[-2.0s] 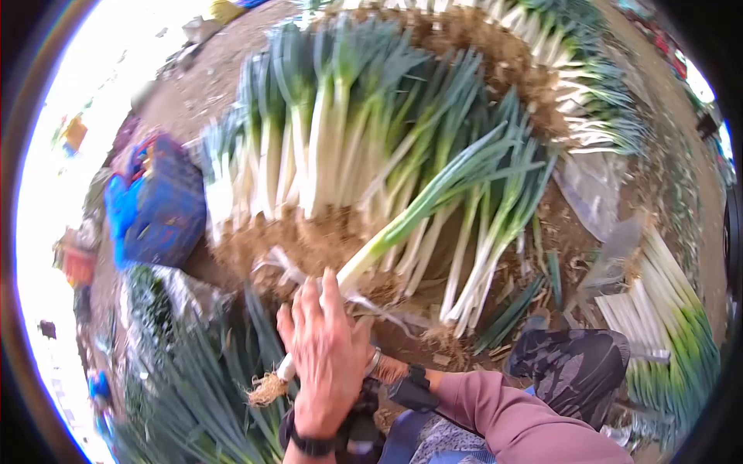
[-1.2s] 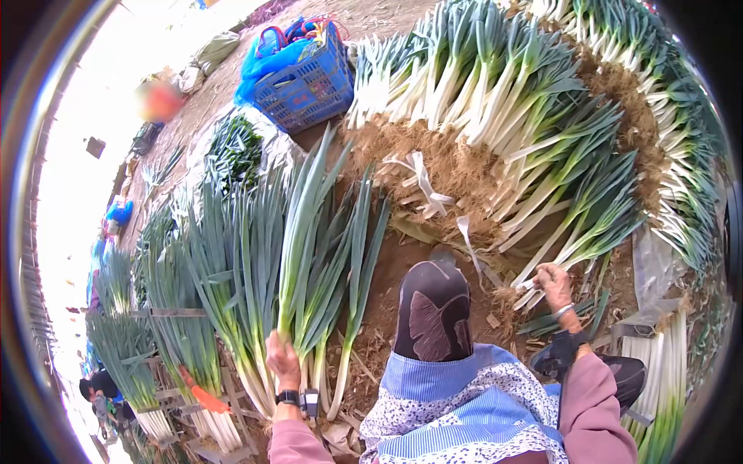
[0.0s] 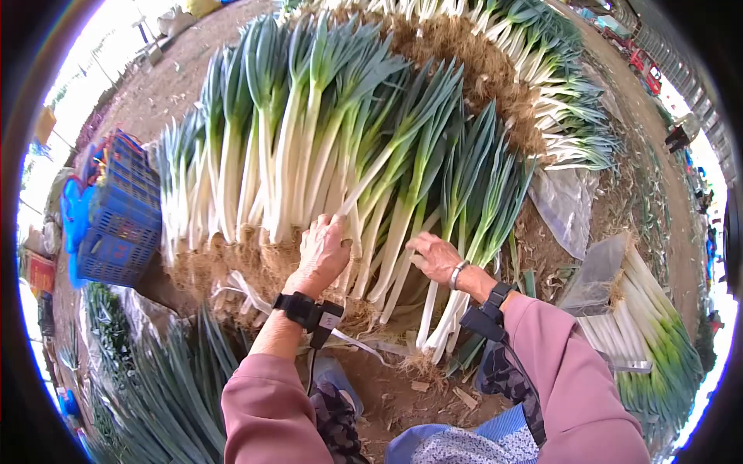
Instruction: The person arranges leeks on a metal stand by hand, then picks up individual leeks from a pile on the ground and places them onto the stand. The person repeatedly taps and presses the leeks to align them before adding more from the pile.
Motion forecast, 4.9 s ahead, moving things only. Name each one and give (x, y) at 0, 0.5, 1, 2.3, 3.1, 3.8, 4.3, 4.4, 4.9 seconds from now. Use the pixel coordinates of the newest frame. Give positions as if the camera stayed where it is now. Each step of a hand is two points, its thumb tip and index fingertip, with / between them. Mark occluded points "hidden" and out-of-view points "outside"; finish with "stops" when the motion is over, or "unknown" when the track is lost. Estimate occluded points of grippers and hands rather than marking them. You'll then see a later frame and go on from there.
slender leek: (389, 153) (387, 172) (435, 231) hidden hidden hidden hidden hidden hidden
pair of leeks: hidden hidden hidden hidden (343, 190) (343, 185) (346, 194) (365, 188) (392, 199)
left hand: (345, 242)/(340, 219) (355, 244)/(356, 235) (377, 288)/(379, 277) (366, 234)/(362, 230) (315, 236)/(312, 234) (310, 239)/(305, 208) (309, 240)/(305, 210) (311, 242)/(305, 209) (345, 242)/(330, 225)
right hand: (413, 259)/(409, 249) (378, 201)/(355, 182) (442, 259)/(422, 247) (391, 216)/(394, 213) (333, 213)/(334, 212) (337, 202)/(347, 195) (329, 210)/(333, 214) (355, 215)/(360, 220) (395, 254)/(401, 257)

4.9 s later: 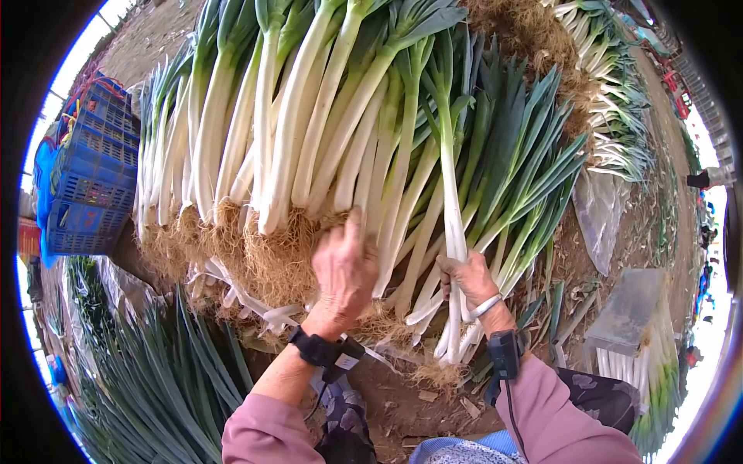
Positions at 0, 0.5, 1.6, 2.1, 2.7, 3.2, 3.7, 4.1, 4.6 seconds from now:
pair of leeks: (449, 186) (442, 200) (563, 452) outside outside hidden hidden hidden hidden
left hand: (375, 238)/(354, 209) (343, 238)/(343, 236) (403, 420)/(398, 401) outside unknown
right hand: (438, 259)/(443, 263) (428, 265)/(432, 267) outside outside outside unknown

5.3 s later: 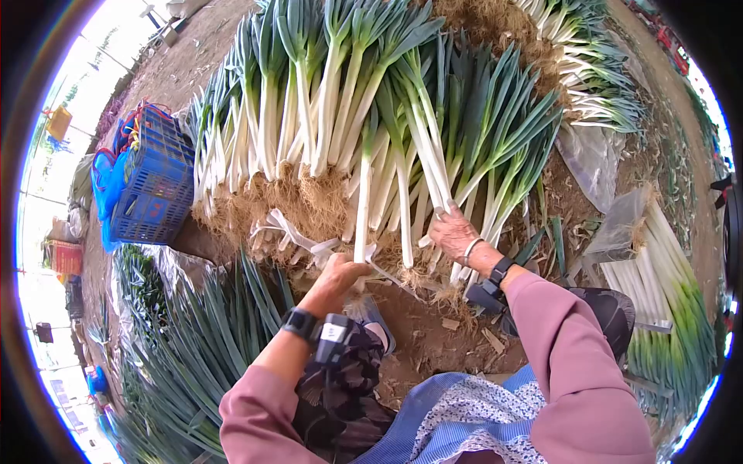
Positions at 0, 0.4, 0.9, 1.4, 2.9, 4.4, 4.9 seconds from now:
small bunch of leeks: (427, 151) (424, 149) (427, 141) (427, 141) (427, 141) (460, 144) (505, 317)
two leeks with roots: (365, 180) (388, 178) (386, 154) (377, 395) (489, 184) hidden hidden
left hand: (360, 293)/(370, 273) (406, 255)/(403, 242) (387, 216)/(389, 228) outside (464, 251)/(459, 255) (473, 230)/(455, 229) outside/(435, 447)
right hand: (440, 239)/(437, 234) (425, 250)/(412, 237) (410, 222)/(409, 209) (381, 287)/(342, 297) (514, 232)/(506, 233) (481, 230)/(467, 231) (536, 226)/(508, 224)

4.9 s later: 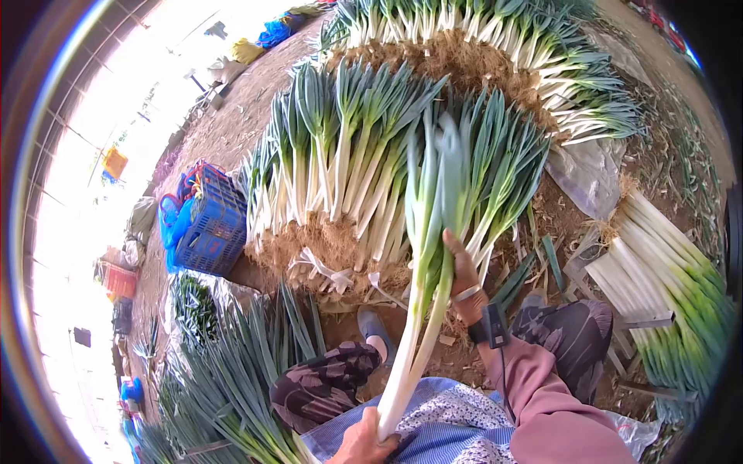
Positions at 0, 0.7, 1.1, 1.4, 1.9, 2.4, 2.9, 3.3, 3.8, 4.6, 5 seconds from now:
small bunch of leeks: (425, 296) (471, 184) (466, 207) (466, 208) hidden hidden hidden hidden hidden hidden hidden
thick leek: hidden hidden hidden hidden (446, 199) (437, 218) (453, 191) (535, 167) (680, 241) (683, 308) (669, 312)
left hand: (400, 439)/(385, 413) (444, 257)/(435, 240) (445, 270)/(440, 260) (446, 258)/(446, 256) (428, 243)/(431, 250) (399, 273)/(413, 286) (425, 296)/(428, 296) (482, 271)/(484, 274) (618, 317)/(610, 313) (623, 259)/(637, 243) (630, 265)/(643, 243)
right hand: (449, 230)/(435, 234) (459, 234)/(462, 226) (466, 250)/(462, 251) (462, 245)/(457, 247) (457, 253)/(459, 253) (455, 206)/(432, 206) (445, 205)/(454, 206) (545, 202)/(549, 171) (696, 263)/(692, 253) (699, 324)/(702, 311) (684, 322)/(691, 307)

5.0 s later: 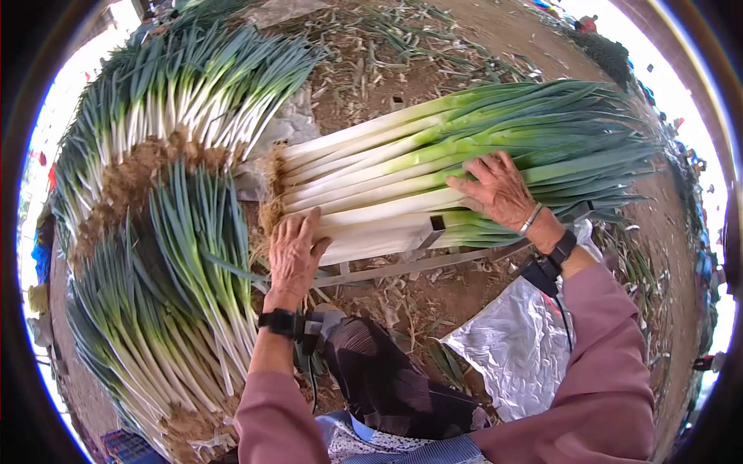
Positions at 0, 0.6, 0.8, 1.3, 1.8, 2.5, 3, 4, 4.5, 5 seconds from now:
thick leek: (447, 197) (463, 196) (465, 195) (438, 205) stops
single leek: hidden hidden hidden hidden hidden (225, 309) (224, 305) (396, 141) (424, 181) (433, 183)
left hand: (326, 242)/(316, 209) (327, 244)/(315, 216) (327, 243)/(316, 215) (325, 240)/(307, 211) (304, 240)/(297, 218) (235, 333)/(230, 329) (229, 322)/(232, 324) (347, 174)/(355, 146) (378, 198)/(386, 176) (322, 204)/(317, 205)
right hand: (468, 200)/(460, 178) (483, 203)/(487, 177) (436, 241)/(437, 201) (349, 233)/(355, 207) (345, 237)/(348, 206) (344, 237)/(353, 200) (342, 238)/(351, 201) (342, 236)/(346, 208) (347, 244)/(350, 213) (357, 232)/(355, 210)

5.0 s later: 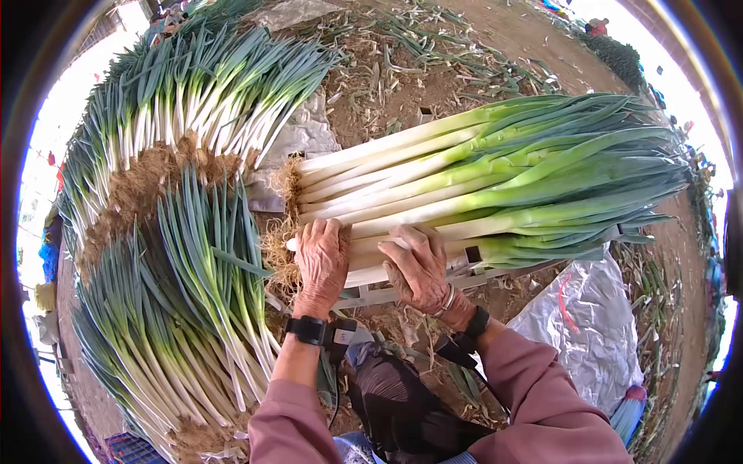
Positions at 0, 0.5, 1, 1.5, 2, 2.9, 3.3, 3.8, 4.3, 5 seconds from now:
single leek: hidden hidden hidden hidden hidden (217, 318) (216, 310) (145, 206) (453, 187) (469, 197)
left hand: (345, 228)/(339, 229) (349, 230)/(339, 233) (343, 227)/(324, 231) (340, 229)/(325, 227) (336, 232)/(326, 231) (240, 346)/(232, 345) (235, 337)/(237, 335) (153, 265)/(155, 235) (425, 195)/(436, 177) (410, 210)/(413, 200)
right hand: (385, 263)/(384, 239) (399, 216)/(414, 208) (384, 217)/(389, 212) (374, 230)/(390, 221) (378, 222)/(387, 218) (396, 220)/(397, 210) (393, 223)/(395, 212) (378, 229)/(387, 226) (376, 239)/(382, 218) (524, 197)/(522, 178)

